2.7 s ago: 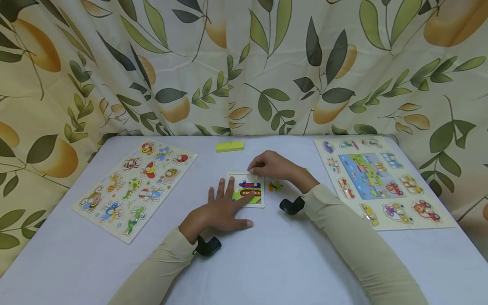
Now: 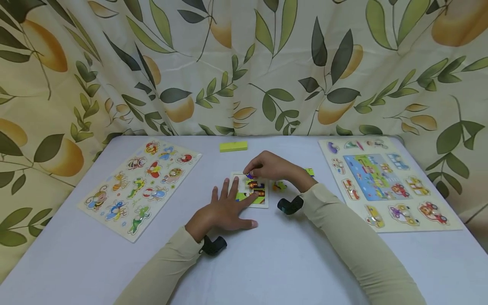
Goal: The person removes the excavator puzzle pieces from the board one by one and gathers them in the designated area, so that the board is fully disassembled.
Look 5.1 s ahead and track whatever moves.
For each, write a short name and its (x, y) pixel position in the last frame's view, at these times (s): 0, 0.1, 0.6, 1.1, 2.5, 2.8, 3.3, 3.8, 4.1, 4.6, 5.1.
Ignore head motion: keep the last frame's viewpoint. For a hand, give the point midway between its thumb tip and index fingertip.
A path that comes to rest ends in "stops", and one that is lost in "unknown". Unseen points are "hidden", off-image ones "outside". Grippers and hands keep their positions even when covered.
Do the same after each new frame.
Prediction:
purple and orange centre jigsaw piece: (251, 181) (253, 181) (260, 178) (273, 179) (295, 188) stops
right hand: (256, 173) (258, 173) (266, 170) (278, 171) (302, 178) (302, 176) (290, 170) (278, 167) (271, 173) (261, 179) (260, 180)

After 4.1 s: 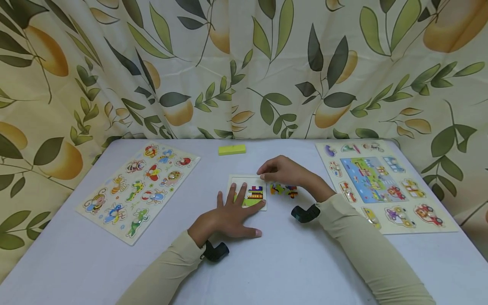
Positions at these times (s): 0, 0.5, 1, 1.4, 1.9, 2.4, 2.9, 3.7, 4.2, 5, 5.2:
purple striped edge jigsaw piece: (256, 191) (256, 191) (256, 191) (256, 192) (256, 191) (261, 187) (274, 187) (293, 186) (303, 188) (307, 191) (307, 191)
right hand: (269, 175) (259, 181) (258, 183) (261, 186) (261, 185) (268, 181) (280, 180) (300, 178) (309, 180) (312, 185) (312, 185)

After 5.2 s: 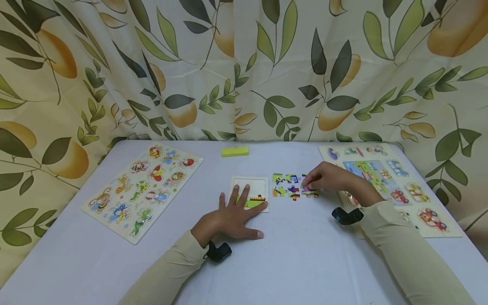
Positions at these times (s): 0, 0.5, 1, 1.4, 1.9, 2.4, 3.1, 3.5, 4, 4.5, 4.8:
right hand: (314, 187) (314, 182) (305, 178) (288, 175) (258, 183) (246, 190) (243, 192) (242, 190) (243, 195) (242, 190) (246, 188)

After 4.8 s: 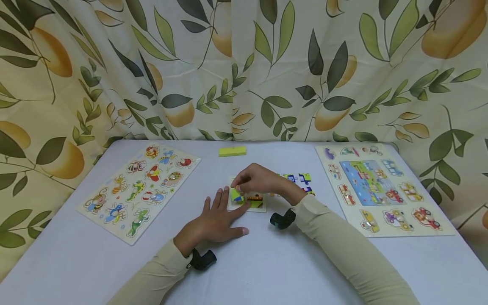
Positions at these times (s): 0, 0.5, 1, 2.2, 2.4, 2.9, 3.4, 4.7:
green jigsaw piece with blue triangle: (236, 196) (249, 194) (262, 199) (277, 206) stops
right hand: (244, 188) (255, 185) (268, 188) (285, 197) (284, 191) (275, 185) (262, 185) (250, 191)

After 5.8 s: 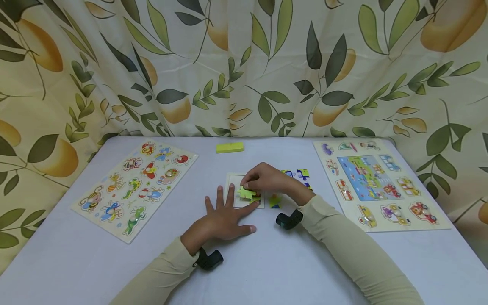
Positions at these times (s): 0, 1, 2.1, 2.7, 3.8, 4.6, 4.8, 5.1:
green edge jigsaw piece: (246, 194) (269, 195) (287, 201) (291, 204) stops
right hand: (252, 186) (274, 187) (292, 192) (295, 197) (280, 184) (263, 186) stops

